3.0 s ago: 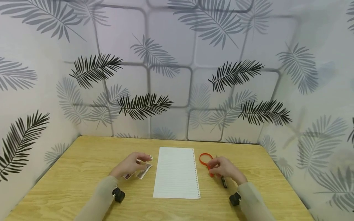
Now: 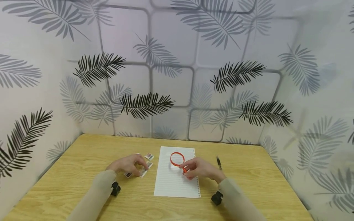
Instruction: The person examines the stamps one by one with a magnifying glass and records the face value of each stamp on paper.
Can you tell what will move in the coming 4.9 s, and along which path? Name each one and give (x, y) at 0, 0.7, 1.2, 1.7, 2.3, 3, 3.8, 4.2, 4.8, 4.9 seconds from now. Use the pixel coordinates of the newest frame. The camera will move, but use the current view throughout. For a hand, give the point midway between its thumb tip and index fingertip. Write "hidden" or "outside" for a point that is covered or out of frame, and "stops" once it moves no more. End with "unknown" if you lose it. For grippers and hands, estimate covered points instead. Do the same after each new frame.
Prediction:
orange magnifying glass: (178, 161) (170, 164) (163, 167) (156, 170) (152, 171) (148, 174) (144, 178) stops
right hand: (183, 167) (176, 171) (170, 173) (164, 177) (162, 177) (159, 179) (156, 183) stops

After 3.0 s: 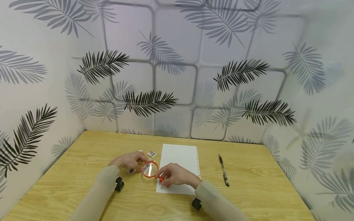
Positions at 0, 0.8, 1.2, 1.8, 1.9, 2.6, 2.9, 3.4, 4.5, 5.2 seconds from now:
orange magnifying glass: (151, 171) (147, 175) (147, 174) (148, 173) (147, 174) (148, 174) (147, 174) (153, 172) (179, 158) (198, 156)
left hand: (149, 164) (148, 164) (148, 164) (148, 164) (148, 164) (148, 163) (148, 164) (150, 164) (161, 155) (169, 161)
right hand: (161, 176) (158, 180) (158, 179) (159, 179) (158, 179) (158, 179) (158, 180) (162, 178) (180, 165) (195, 162)

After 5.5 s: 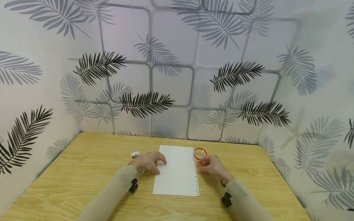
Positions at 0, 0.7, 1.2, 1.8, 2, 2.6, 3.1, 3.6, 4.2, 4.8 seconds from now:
black pen: (223, 182) (223, 182) (223, 182) (223, 182) (223, 182) (223, 182) (216, 175) (218, 175) (217, 174) (208, 168)
right hand: (197, 162) (201, 163) (200, 163) (205, 159) (207, 160) (214, 165) (213, 165) (213, 164) (214, 164) (208, 158)

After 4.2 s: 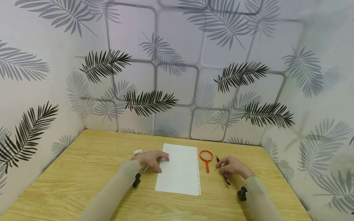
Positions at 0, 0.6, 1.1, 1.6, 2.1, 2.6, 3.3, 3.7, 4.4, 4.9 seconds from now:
black pen: (223, 171) (217, 166) (207, 162) (197, 162) (197, 155) (192, 153) (186, 155) (183, 156) stops
right hand: (216, 164) (211, 158) (201, 154) (194, 156) (189, 153) (185, 148) (174, 156) (173, 158) stops

